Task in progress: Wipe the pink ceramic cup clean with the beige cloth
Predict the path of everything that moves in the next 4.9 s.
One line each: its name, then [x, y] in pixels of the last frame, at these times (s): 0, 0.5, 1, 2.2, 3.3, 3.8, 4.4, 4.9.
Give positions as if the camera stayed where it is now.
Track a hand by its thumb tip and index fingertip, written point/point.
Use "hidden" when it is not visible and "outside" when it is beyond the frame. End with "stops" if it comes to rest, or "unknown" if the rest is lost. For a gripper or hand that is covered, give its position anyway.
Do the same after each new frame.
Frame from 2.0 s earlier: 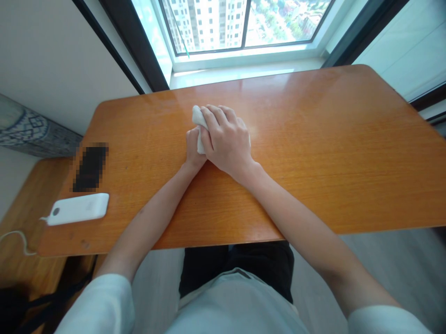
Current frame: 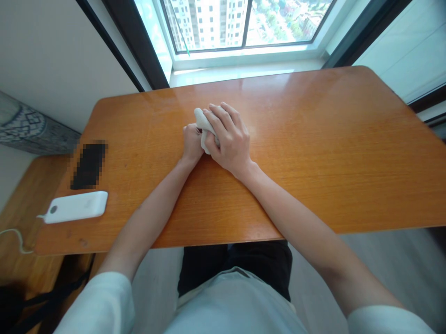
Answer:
beige cloth: [206, 128] [205, 129] [204, 131] [206, 127] [204, 128] [212, 134] [241, 183] [242, 184]
right hand: [211, 131]/[201, 111] [208, 133]/[198, 113] [209, 133]/[198, 115] [211, 128]/[201, 114] [213, 132]/[196, 114] [221, 160]/[200, 153] [283, 157]/[276, 142] [247, 169]/[239, 171]

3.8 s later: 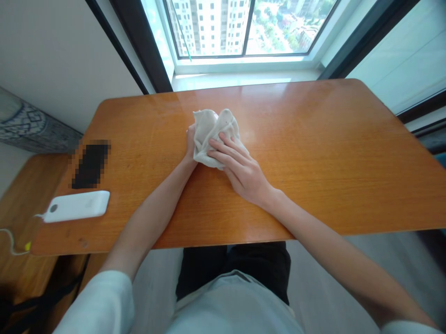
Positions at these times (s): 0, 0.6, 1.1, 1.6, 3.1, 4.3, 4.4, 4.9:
pink ceramic cup: hidden [216, 133] [216, 133] [217, 134] hidden [226, 138] [226, 138] [219, 132]
beige cloth: [216, 137] [243, 185] [244, 186] [251, 191] [204, 103] [238, 122] [236, 122] [234, 124]
right hand: [225, 162]/[205, 155] [283, 161]/[277, 146] [249, 172]/[241, 173] [283, 196]/[265, 192] [206, 116]/[198, 98] [240, 102]/[224, 116] [238, 106]/[223, 113] [236, 115]/[230, 113]

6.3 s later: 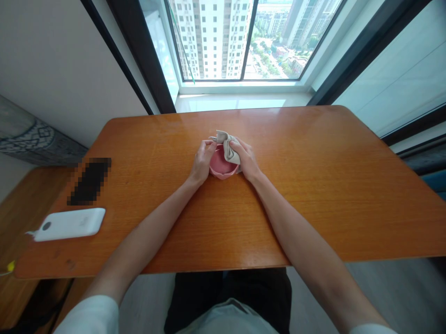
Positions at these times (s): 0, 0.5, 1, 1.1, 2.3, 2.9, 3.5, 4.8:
pink ceramic cup: [224, 162] [216, 156] [219, 159] [214, 156] [221, 160] [211, 155] [217, 158] [223, 163]
left hand: [214, 141]/[215, 146] [205, 138]/[208, 144] [208, 138]/[207, 145] [202, 136]/[201, 145] [210, 140]/[213, 145] [200, 135]/[200, 142] [208, 138]/[204, 142] [215, 142]/[216, 144]

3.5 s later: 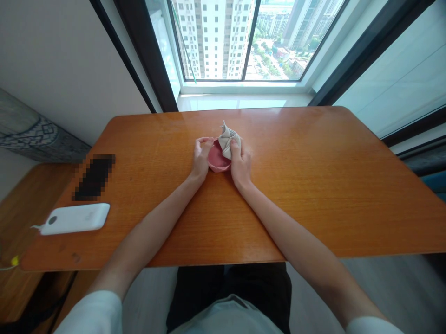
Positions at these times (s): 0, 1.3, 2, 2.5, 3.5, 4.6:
pink ceramic cup: [220, 156] [225, 161] [206, 144] [205, 141] [215, 147] [240, 169]
beige cloth: [229, 141] [228, 143] [220, 144] [231, 156] [225, 157] [246, 175]
left hand: [211, 136]/[207, 140] [218, 139]/[219, 142] [192, 136]/[192, 141] [190, 133]/[187, 139] [209, 138]/[203, 139] [245, 193]/[243, 153]
right hand: [231, 141]/[225, 137] [231, 141]/[225, 137] [221, 151]/[226, 137] [242, 153]/[233, 151] [220, 168]/[213, 165] [257, 151]/[249, 170]

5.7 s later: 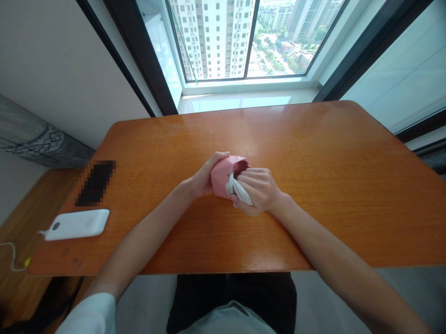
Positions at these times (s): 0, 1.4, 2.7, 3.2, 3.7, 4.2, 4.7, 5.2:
pink ceramic cup: [227, 176] [225, 162] stops
beige cloth: [238, 189] [246, 169] [233, 212] stops
left hand: [228, 148]/[241, 169] [211, 149]/[218, 151] [195, 160]/[191, 147] stops
right hand: [231, 194]/[244, 198] [232, 175]/[242, 143] [279, 146]/[286, 136] [278, 146]/[284, 138] [277, 151]/[285, 139] [279, 152]/[287, 141] unknown

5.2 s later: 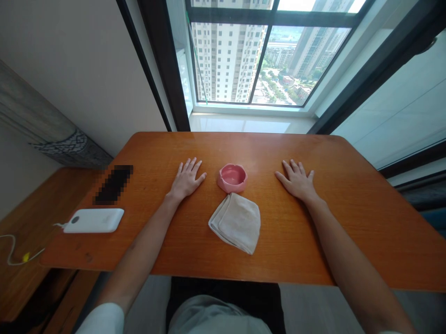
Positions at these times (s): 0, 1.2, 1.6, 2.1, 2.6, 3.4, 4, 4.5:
pink ceramic cup: [232, 178] [234, 177] [237, 175] [300, 157] [307, 157] stops
beige cloth: [236, 222] [236, 222] [236, 222] [236, 222] [280, 194] [328, 191] stops
left hand: [204, 174]/[200, 162] [226, 184]/[230, 165] [214, 175]/[214, 161] [219, 178]/[220, 164] [219, 179]/[221, 166] [224, 173]/[227, 163] stops
right hand: [277, 172]/[284, 163] [244, 181]/[242, 163] [234, 172]/[232, 161] [295, 149]/[302, 139] [260, 212]/[256, 190] [231, 172]/[233, 160] stops

